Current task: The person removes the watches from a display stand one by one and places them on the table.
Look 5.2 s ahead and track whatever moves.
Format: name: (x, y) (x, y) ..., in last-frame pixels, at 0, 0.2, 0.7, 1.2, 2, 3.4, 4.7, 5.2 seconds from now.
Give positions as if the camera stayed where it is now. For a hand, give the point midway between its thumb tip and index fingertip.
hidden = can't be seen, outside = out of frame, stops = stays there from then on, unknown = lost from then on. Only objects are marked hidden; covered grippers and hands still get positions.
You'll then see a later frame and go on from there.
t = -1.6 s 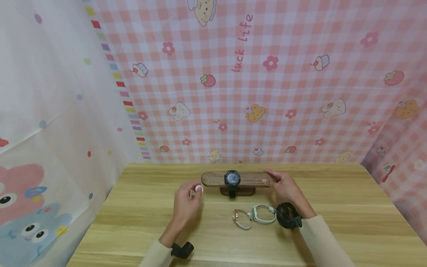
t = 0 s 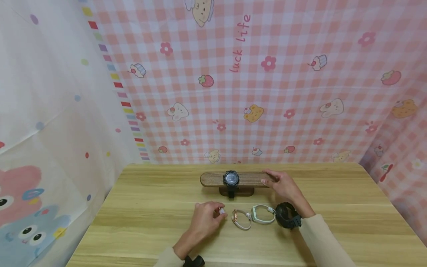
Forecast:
black digital sports watch: (231, 179) (231, 179) (231, 179) (231, 179) (231, 179) (231, 179) (218, 179) (211, 179)
left hand: (224, 207) (226, 208) (228, 211) (228, 210) (222, 181) (232, 176) (219, 176) (213, 176)

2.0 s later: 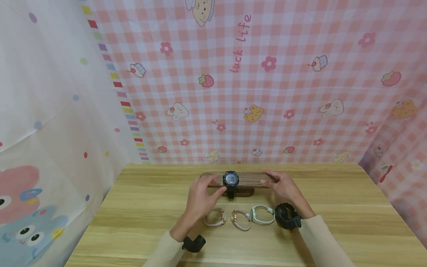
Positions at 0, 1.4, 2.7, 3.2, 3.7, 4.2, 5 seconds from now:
black digital sports watch: (231, 179) (231, 179) (218, 179) (210, 179) (206, 179) (203, 180) (193, 184)
left hand: (222, 181) (232, 176) (219, 177) (213, 177) (209, 176) (205, 177) (197, 182)

